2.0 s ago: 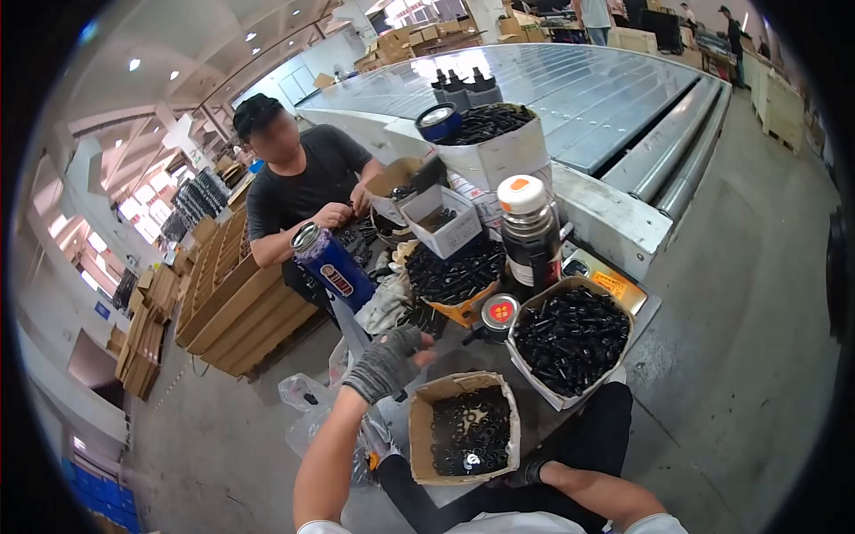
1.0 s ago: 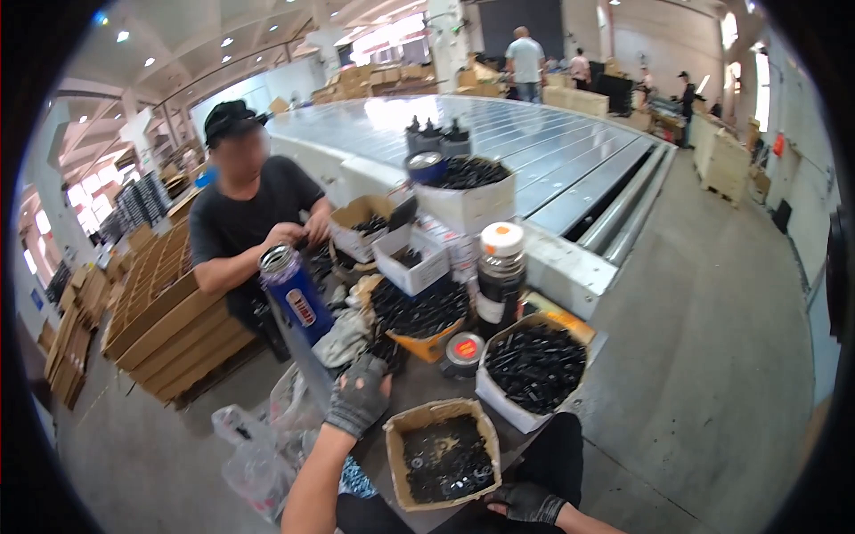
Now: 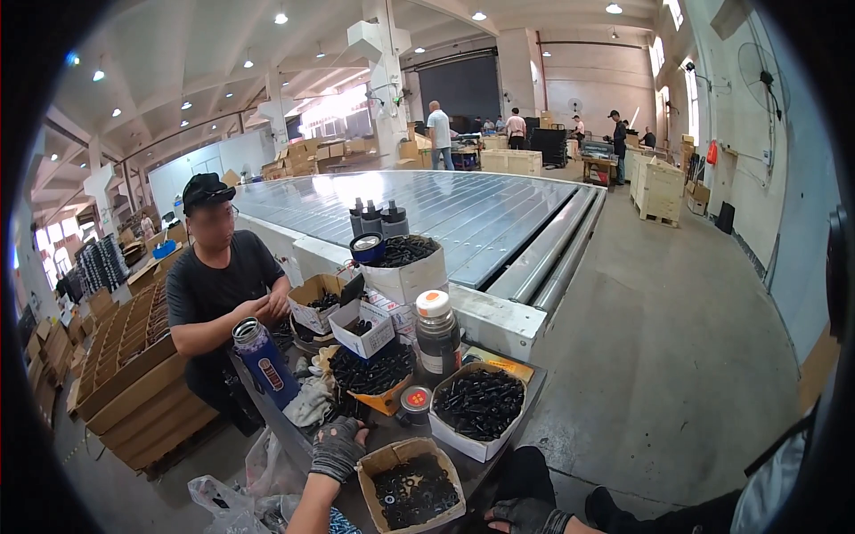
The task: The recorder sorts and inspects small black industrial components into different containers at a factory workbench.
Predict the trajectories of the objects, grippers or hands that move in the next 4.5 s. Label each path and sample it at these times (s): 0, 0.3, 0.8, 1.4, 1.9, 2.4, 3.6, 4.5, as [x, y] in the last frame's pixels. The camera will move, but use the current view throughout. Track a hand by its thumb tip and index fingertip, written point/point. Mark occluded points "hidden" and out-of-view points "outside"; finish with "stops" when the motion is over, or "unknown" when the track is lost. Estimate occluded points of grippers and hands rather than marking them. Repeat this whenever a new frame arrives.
handful of black bolts: hidden hidden hidden hidden [354, 456] hidden [506, 526] [452, 465]
left hand: [366, 433]/[360, 425] [371, 425]/[363, 422] [365, 422]/[356, 420] [374, 433]/[362, 427] [356, 420]/[351, 418] outside/[457, 527] [434, 504]/[440, 484] [418, 464]/[420, 462]
right hand: [491, 525]/[489, 517] [490, 530]/[487, 521] [491, 532]/[487, 524] outside/[490, 525] outside outside/[461, 523] [514, 516]/[505, 517] [457, 464]/[446, 460]

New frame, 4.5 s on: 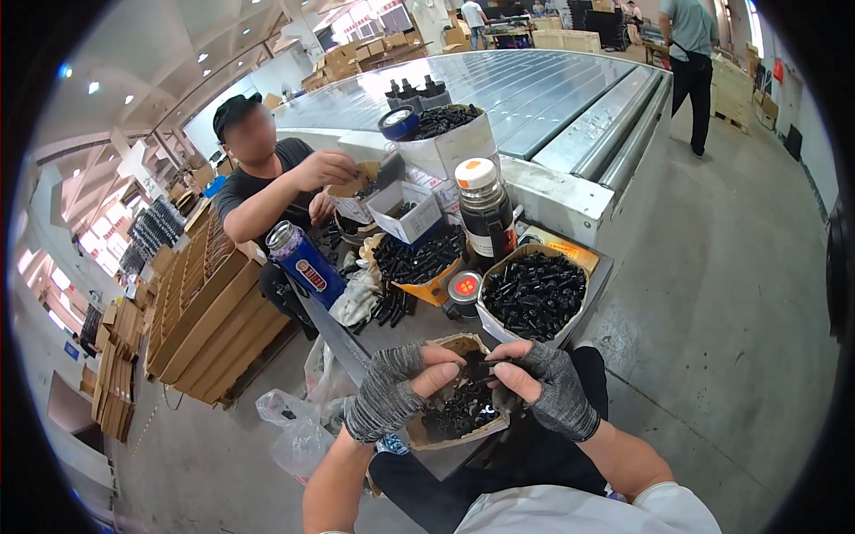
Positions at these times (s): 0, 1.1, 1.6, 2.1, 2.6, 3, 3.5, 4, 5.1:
handful of black bolts: [494, 370] [477, 360] [470, 348] [464, 349] [465, 351] [462, 353] [461, 353] [464, 354] [466, 334]
left hand: [454, 368]/[458, 365] [446, 351]/[444, 344] [449, 358]/[444, 349] [450, 356]/[445, 350] [440, 341]/[437, 339] [447, 340]/[448, 337] [453, 353]/[455, 333] [444, 356]/[446, 338] [442, 377]/[438, 356]
right hand: [500, 369]/[489, 364] [484, 351]/[468, 344] [480, 346]/[471, 336] [474, 350]/[465, 340] [474, 350]/[465, 341] [471, 357]/[461, 344] [473, 355]/[464, 343] [471, 358]/[460, 348] [467, 341]/[458, 324]

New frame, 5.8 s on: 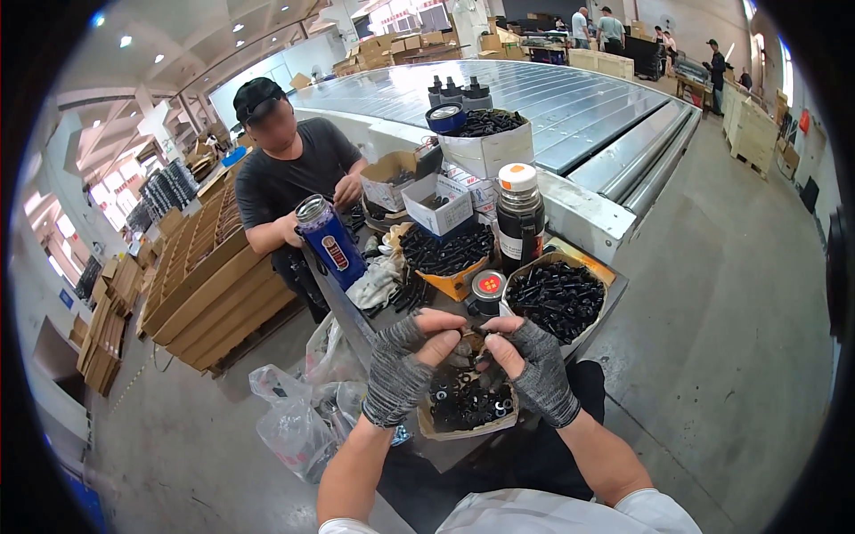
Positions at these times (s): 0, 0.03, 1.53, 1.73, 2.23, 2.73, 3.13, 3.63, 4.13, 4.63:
handful of black bolts: [481, 336] [480, 338] [518, 346] [519, 350] [523, 364] [510, 368] [510, 363] [522, 362] [524, 363] [525, 329]
left hand: [462, 340]/[464, 322] [460, 337]/[461, 321] [467, 394]/[474, 380] [470, 398]/[479, 385] [473, 400]/[479, 387] [479, 357]/[482, 348] [498, 361]/[503, 348] [520, 380]/[525, 352] [515, 363]/[521, 351] [506, 333]/[509, 323]
right hand: [491, 339]/[483, 331] [490, 340]/[483, 331] [527, 332]/[521, 322] [529, 337]/[523, 327] [532, 351]/[524, 342] [514, 372]/[507, 361] [517, 367]/[507, 357] [526, 365]/[519, 349] [530, 362]/[520, 348] [544, 387]/[536, 377]

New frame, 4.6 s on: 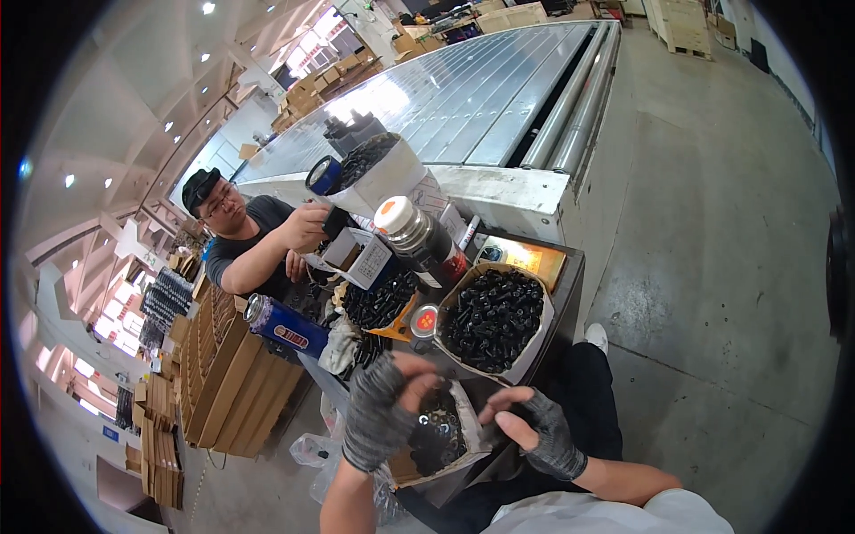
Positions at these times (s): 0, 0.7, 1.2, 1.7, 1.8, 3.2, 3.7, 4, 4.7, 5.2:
handful of black bolts: [461, 363] [457, 317] hidden hidden hidden hidden hidden hidden hidden hidden
handful of black bolts: hidden hidden hidden hidden hidden [332, 371] hidden hidden hidden [558, 472]
left hand: [434, 379]/[433, 370] [461, 320]/[455, 314] [475, 319]/[470, 311] [416, 409]/[418, 388] [428, 433]/[432, 406] [438, 433]/[451, 422] [444, 431]/[453, 420] [433, 439]/[449, 422] [476, 418]/[478, 407] [427, 438]/[437, 422]
right hand: [500, 416]/[493, 405] [501, 464]/[497, 463] [501, 465]/[501, 466] [508, 468]/[507, 466] [508, 470]/[507, 468] [385, 388]/[371, 381] [388, 355]/[383, 352] [383, 368]/[376, 365] [552, 422]/[544, 431] [549, 475]/[542, 476]

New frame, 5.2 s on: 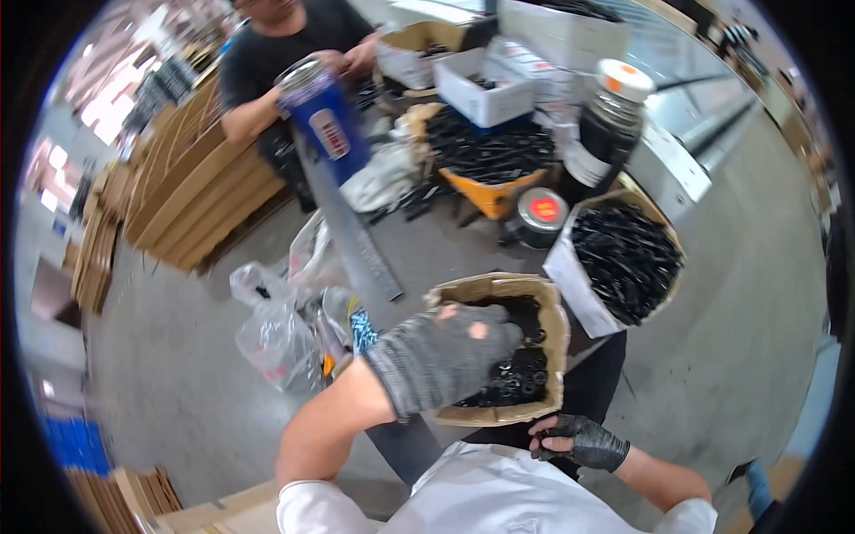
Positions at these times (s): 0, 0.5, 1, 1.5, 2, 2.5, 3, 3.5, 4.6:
handful of black bolts: [548, 439] [570, 428] [578, 380] [562, 352] [542, 326] [536, 309] [539, 303] [523, 311] [529, 293]
handful of black washers: hidden hidden [504, 333] [507, 320] [530, 321] [536, 306] [540, 291] [531, 281] [514, 292]
left hand: [490, 360]/[509, 343] [494, 352]/[498, 342] [508, 337]/[499, 333] [507, 319]/[504, 322] [527, 320]/[533, 309] [532, 313]/[543, 303] [541, 300]/[544, 282] [532, 280]/[529, 278] [522, 288]/[513, 317]
right hand: [548, 442]/[534, 436] [580, 432]/[566, 418] [603, 390]/[587, 377] [584, 356]/[569, 339] [569, 336]/[552, 333] [580, 309]/[537, 323] [584, 291]/[542, 326] [558, 322]/[513, 314] [567, 309]/[531, 322]

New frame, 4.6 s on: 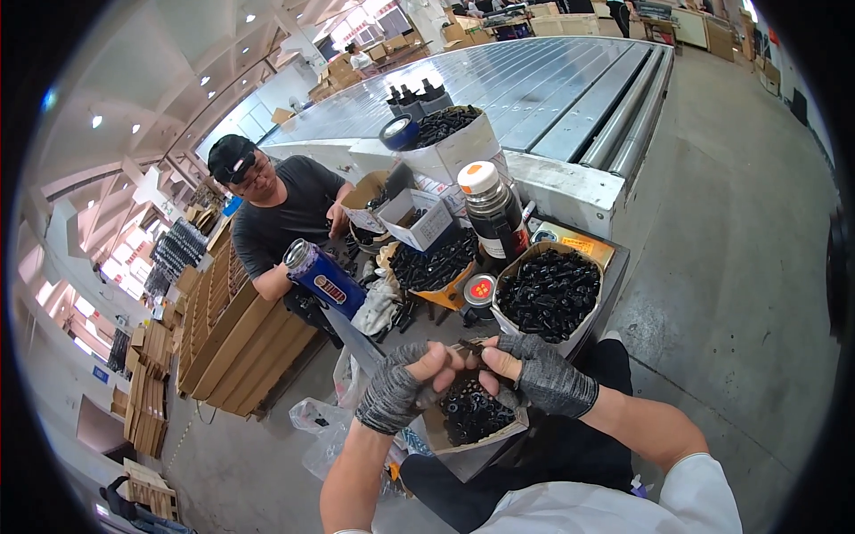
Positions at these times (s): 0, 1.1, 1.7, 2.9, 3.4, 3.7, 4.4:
left hand: [445, 348]/[455, 369] [461, 369]/[471, 362] [456, 362]/[462, 347] [467, 368]/[475, 355] [461, 363]/[470, 349] [454, 367]/[463, 357] [463, 357]/[461, 346]
right hand: [486, 350]/[472, 369] [494, 349]/[481, 360] [489, 348]/[478, 356] [483, 349]/[474, 352] [488, 342]/[476, 343] stops

